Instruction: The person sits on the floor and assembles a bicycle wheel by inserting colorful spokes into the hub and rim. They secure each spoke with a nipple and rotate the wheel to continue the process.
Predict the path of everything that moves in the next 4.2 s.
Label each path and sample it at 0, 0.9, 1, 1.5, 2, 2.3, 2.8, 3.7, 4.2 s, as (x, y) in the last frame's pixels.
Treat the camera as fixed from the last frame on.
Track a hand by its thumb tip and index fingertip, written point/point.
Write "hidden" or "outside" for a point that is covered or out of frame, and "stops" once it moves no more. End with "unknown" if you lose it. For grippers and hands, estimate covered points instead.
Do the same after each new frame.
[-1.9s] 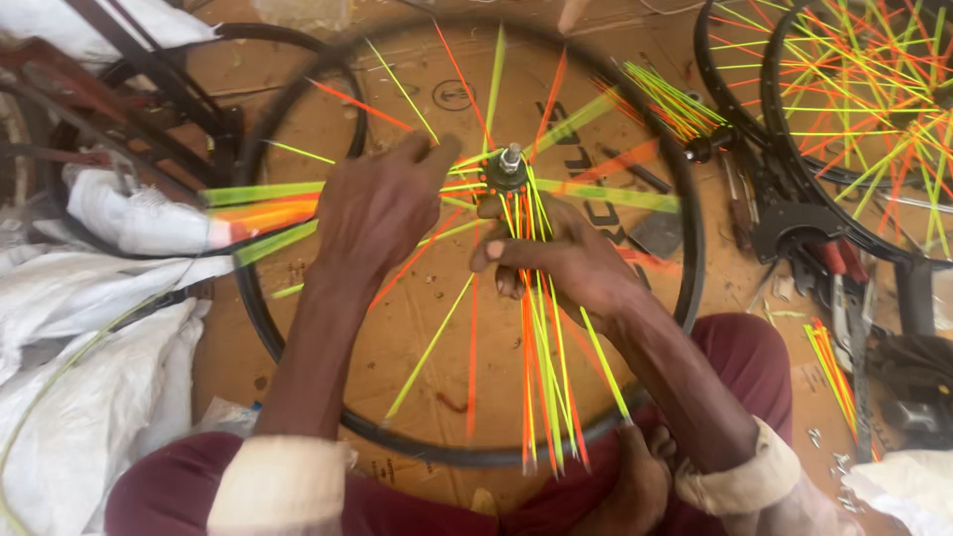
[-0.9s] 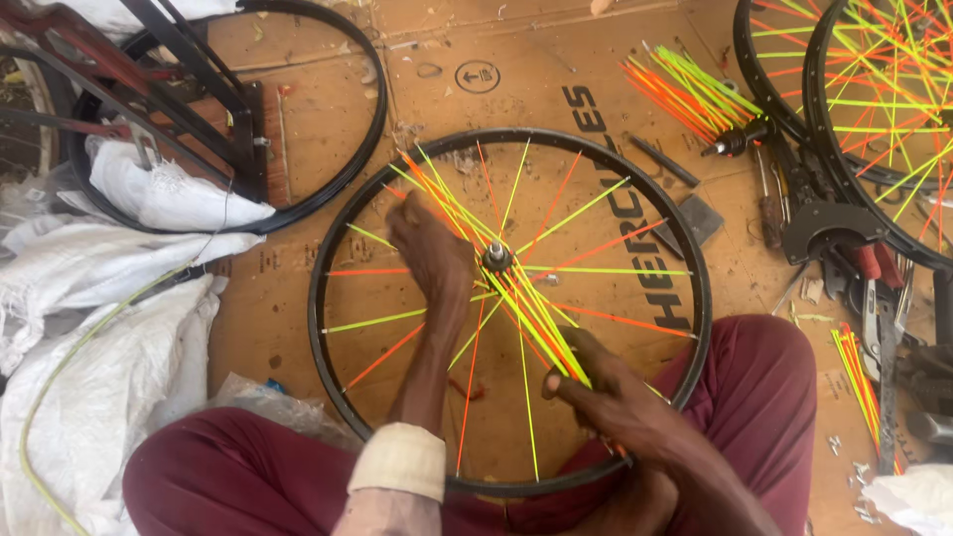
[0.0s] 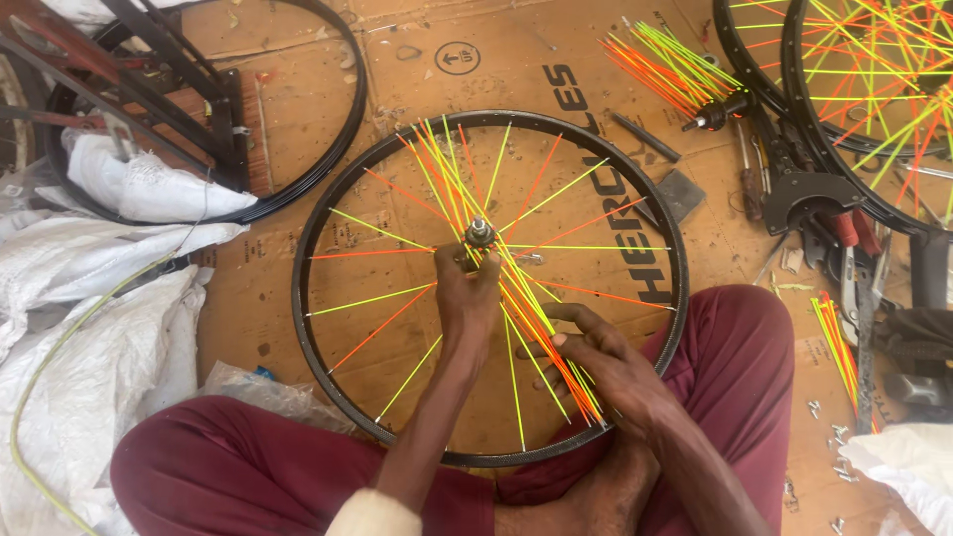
left hand: (487, 250)/(470, 254) (495, 255)/(492, 266) (493, 260)/(492, 269) (488, 265)/(482, 259) (482, 255)/(456, 247) (501, 264)/(505, 300) (446, 268)/(467, 265) (519, 270)/(541, 269) (574, 289)/(562, 287)
right hand: (554, 335)/(537, 319) (543, 321)/(535, 312) (540, 317)/(530, 314) (545, 317)/(548, 321) (546, 318)/(542, 314) (549, 313)/(541, 310) (546, 312)/(542, 309) (592, 338)/(587, 330) (809, 370)/(805, 362)

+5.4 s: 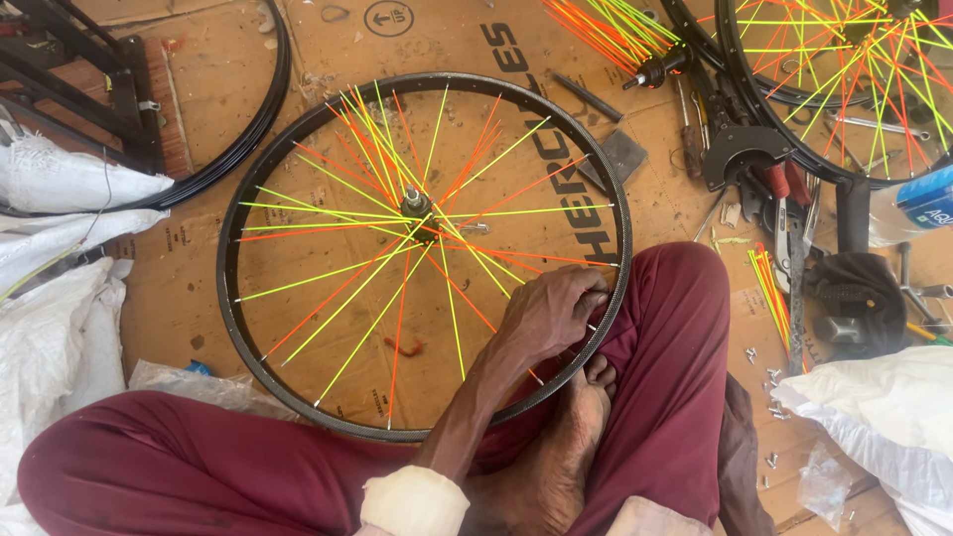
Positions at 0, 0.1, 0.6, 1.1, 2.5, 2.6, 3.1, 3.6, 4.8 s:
handful of silver spoke nipples: hidden hidden hidden (752, 395) (651, 308) (650, 310) (647, 305) (647, 308) (671, 345)
left hand: (600, 300)/(597, 294) (600, 298)/(597, 293) (599, 296)/(600, 293) (596, 299)/(596, 293) (603, 297)/(597, 292) (600, 291)/(594, 288) (605, 290)/(602, 258) (610, 275)/(601, 250) (616, 325)/(593, 300)
right hand: (694, 414)/(707, 377) (691, 421)/(707, 381) (704, 428)/(711, 397) (769, 379)/(763, 374) (624, 307)/(629, 296) (625, 309)/(628, 298) (619, 300)/(617, 292) (620, 306)/(619, 295) (667, 303)/(662, 301)

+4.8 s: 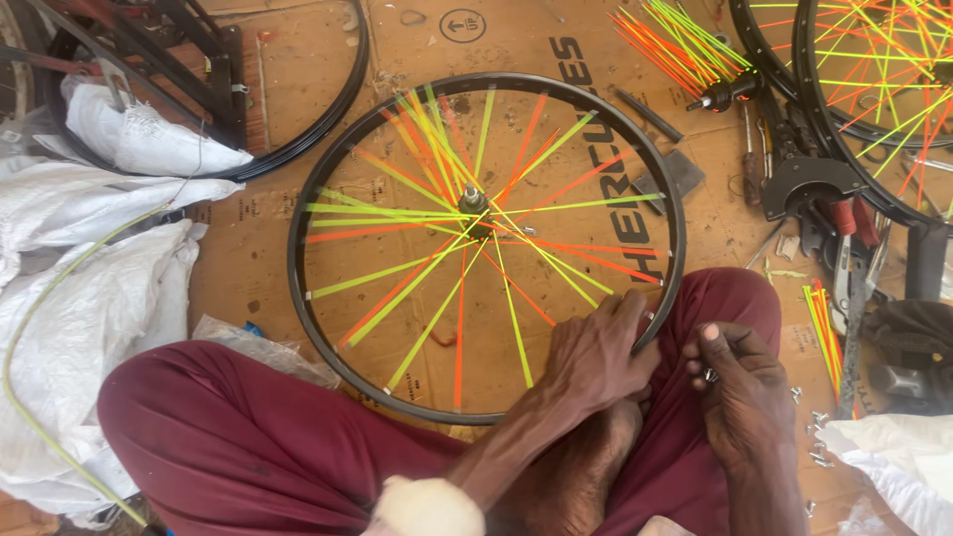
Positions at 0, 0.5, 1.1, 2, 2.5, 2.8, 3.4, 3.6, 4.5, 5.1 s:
handful of silver spoke nipples: (709, 374) (700, 364) (687, 350) (684, 341) (684, 337) (688, 340) (670, 383) (663, 399) (674, 349) (677, 356)
left hand: (654, 345)/(632, 317) (633, 307)/(634, 297) (629, 314)/(633, 299) (649, 310)/(648, 269) (650, 306)/(650, 274) (511, 258)/(501, 209) (458, 208)/(461, 193) (429, 230)/(443, 193) (465, 231)/(485, 243) (466, 238)/(488, 251)
right hand: (709, 330)/(704, 328) (670, 337)/(670, 324) (654, 340)/(660, 335) (657, 336)/(656, 325) (658, 332)/(656, 321) (660, 328)/(656, 323) (660, 343)/(662, 328) (658, 350)/(644, 359) (665, 307)/(652, 313) (679, 330)/(678, 312)

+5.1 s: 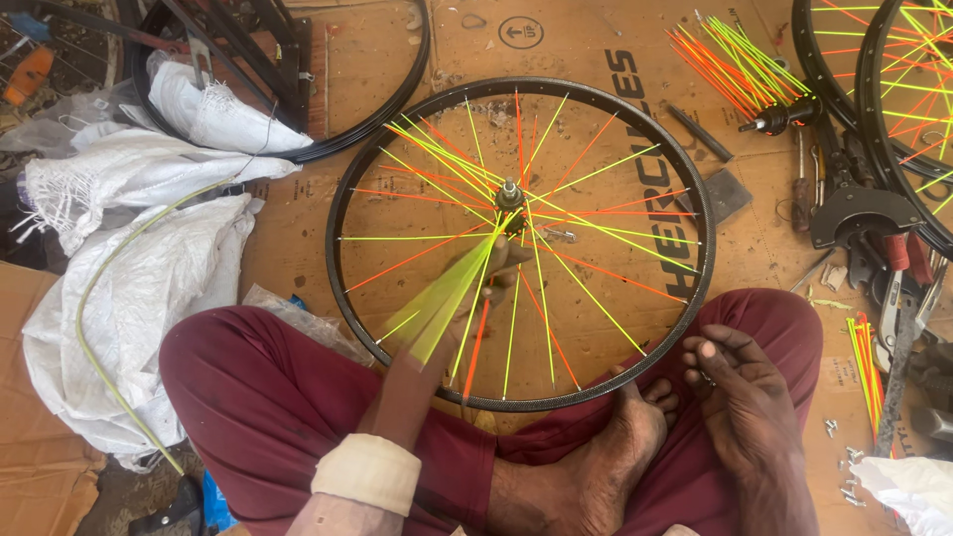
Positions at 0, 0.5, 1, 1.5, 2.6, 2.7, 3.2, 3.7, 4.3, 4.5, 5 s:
handful of silver spoke nipples: (706, 377) (699, 378) (721, 360) (707, 354) (702, 359) (702, 361) (700, 362) (697, 386) (692, 394) (693, 392) (709, 397)
left hand: (505, 237)/(524, 252) (586, 253)/(550, 289) (602, 270)/(567, 246) (666, 331)/(656, 327) (675, 318)/(670, 300) (663, 332)/(673, 302) (666, 317)/(665, 283) (661, 329)/(675, 285) (643, 388)/(606, 353) (641, 380)/(622, 353) (667, 319)/(629, 339)
right hand: (711, 350)/(711, 333) (703, 343)/(703, 339) (690, 351)/(690, 335) (675, 350)/(681, 343) (674, 345)/(672, 339) (676, 346)/(671, 342) (673, 347)/(673, 342) (708, 366)/(706, 348) (692, 354)/(686, 359) (697, 358)/(687, 349) (710, 367)/(701, 351)

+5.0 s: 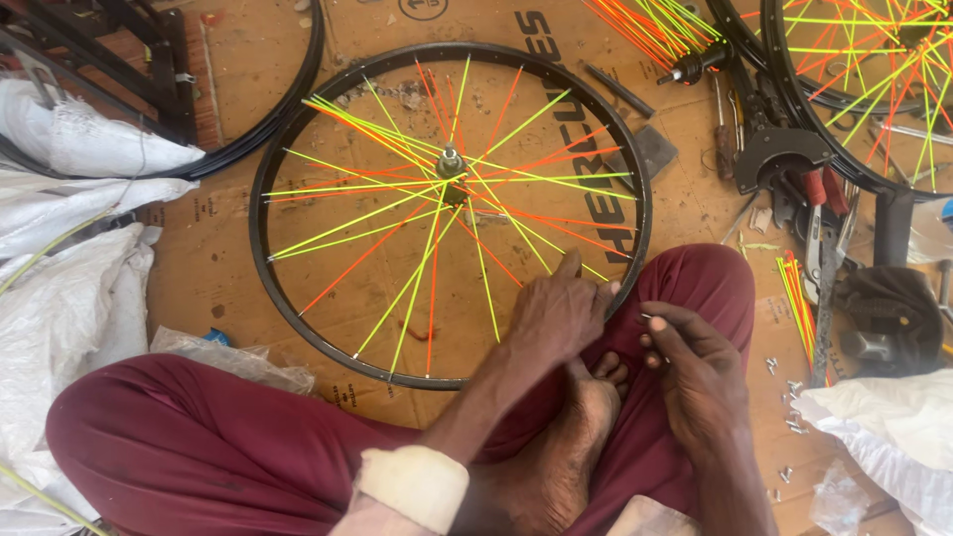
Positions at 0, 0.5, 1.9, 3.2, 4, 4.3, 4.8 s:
handful of silver spoke nipples: (661, 354) (643, 337) (639, 335) (639, 331) (639, 329) hidden hidden
left hand: (613, 284)/(580, 309) (587, 296)/(589, 273) (605, 296)/(609, 268) (421, 173)/(420, 159) (430, 209)/(419, 195) (450, 171)/(458, 185) (402, 154)/(431, 153)
right hand: (659, 326)/(648, 310) (610, 326)/(616, 321) (606, 323)/(611, 319) (606, 318)/(609, 314) (607, 315)/(609, 313) (616, 310)/(604, 316) (598, 307)/(592, 330)

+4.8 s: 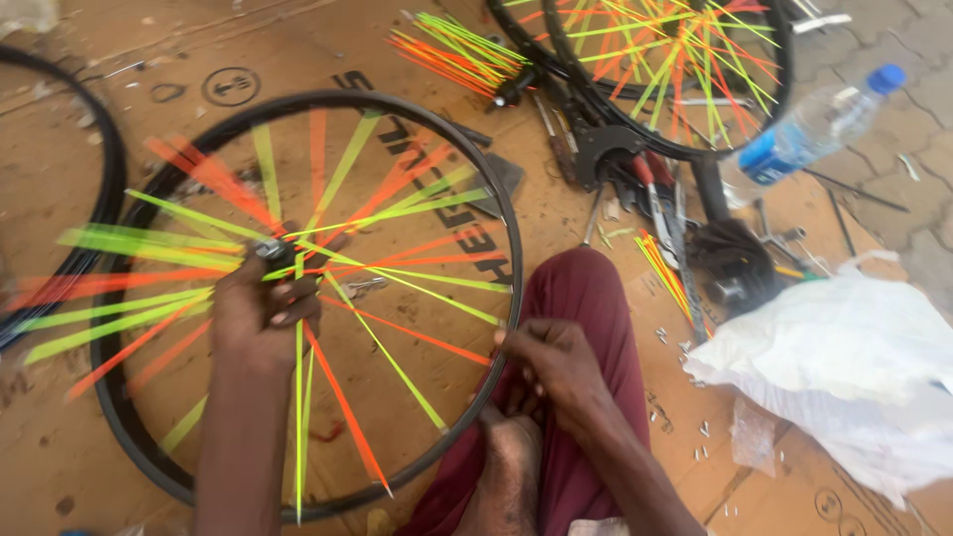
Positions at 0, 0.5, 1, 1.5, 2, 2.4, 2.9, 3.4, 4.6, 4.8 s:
black bicycle wheel with neon spokes: (305, 301) (283, 318) (306, 330) (321, 325) (315, 315) (311, 305) (323, 305) (323, 302) (318, 322) (319, 321)
left hand: (255, 246)/(286, 236) (225, 292)/(242, 303) (356, 316)/(346, 292) (403, 297)/(369, 309) (487, 313)/(478, 312) (498, 312)/(482, 302) (501, 293)/(487, 281) (495, 266)/(488, 268) (522, 316)/(522, 299) (522, 320)/(522, 305)
right hand: (500, 336)/(503, 359) (491, 307)/(505, 314) (509, 279)/(514, 295) (557, 249)/(547, 262) (546, 246)/(532, 237) (541, 237)/(527, 254) (526, 238)/(513, 228) (513, 276)/(504, 262) (552, 334)/(557, 327) (552, 333)/(558, 325)

